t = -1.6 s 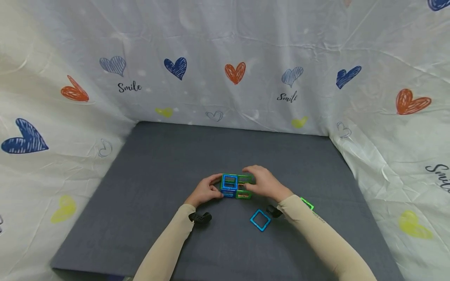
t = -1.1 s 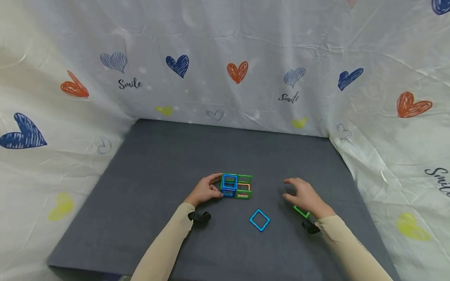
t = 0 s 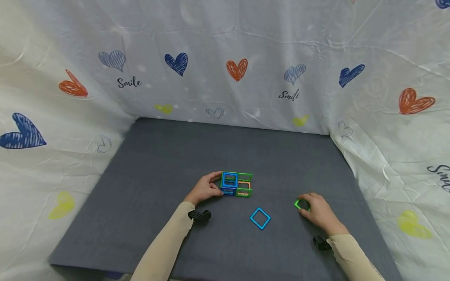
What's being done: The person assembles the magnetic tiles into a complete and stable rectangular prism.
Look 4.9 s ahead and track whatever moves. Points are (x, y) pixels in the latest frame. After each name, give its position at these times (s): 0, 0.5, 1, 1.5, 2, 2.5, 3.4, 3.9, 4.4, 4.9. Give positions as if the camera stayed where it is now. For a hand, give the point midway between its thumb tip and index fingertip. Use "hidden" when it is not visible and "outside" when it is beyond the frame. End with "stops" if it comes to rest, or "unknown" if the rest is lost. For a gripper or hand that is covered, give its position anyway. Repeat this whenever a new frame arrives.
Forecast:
green square magnetic tile: (303, 205) (299, 202) (282, 187) (265, 176) (252, 176) (247, 178) stops
left hand: (222, 183) (222, 183) (222, 183) (222, 183) (222, 183) (222, 183) (222, 183) (222, 183) (224, 175) (235, 174)
right hand: (297, 205) (294, 203) (277, 189) (258, 179) (245, 181) (241, 183) stops

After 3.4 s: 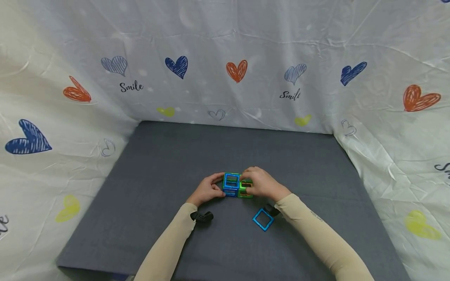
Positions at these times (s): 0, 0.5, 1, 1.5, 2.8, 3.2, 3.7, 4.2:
left hand: (224, 184) (224, 184) (226, 176) (236, 175) (235, 175) (238, 183) (235, 188) (234, 189)

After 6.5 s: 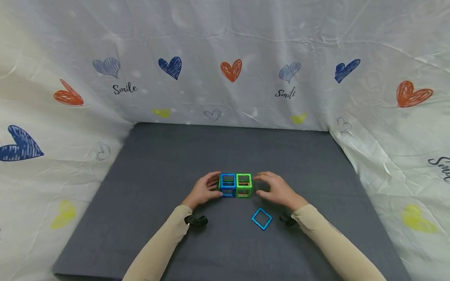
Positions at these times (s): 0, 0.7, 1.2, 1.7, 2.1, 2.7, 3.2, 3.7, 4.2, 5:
blue square magnetic tile: (262, 219) (262, 219) (261, 218) (261, 217) (261, 215) (266, 206) (268, 206) (263, 196) (258, 188) (254, 186)
right hand: (254, 186) (262, 205) (257, 215) (254, 217) (255, 214) (262, 203) (266, 200) (264, 188) (260, 180) (255, 179)

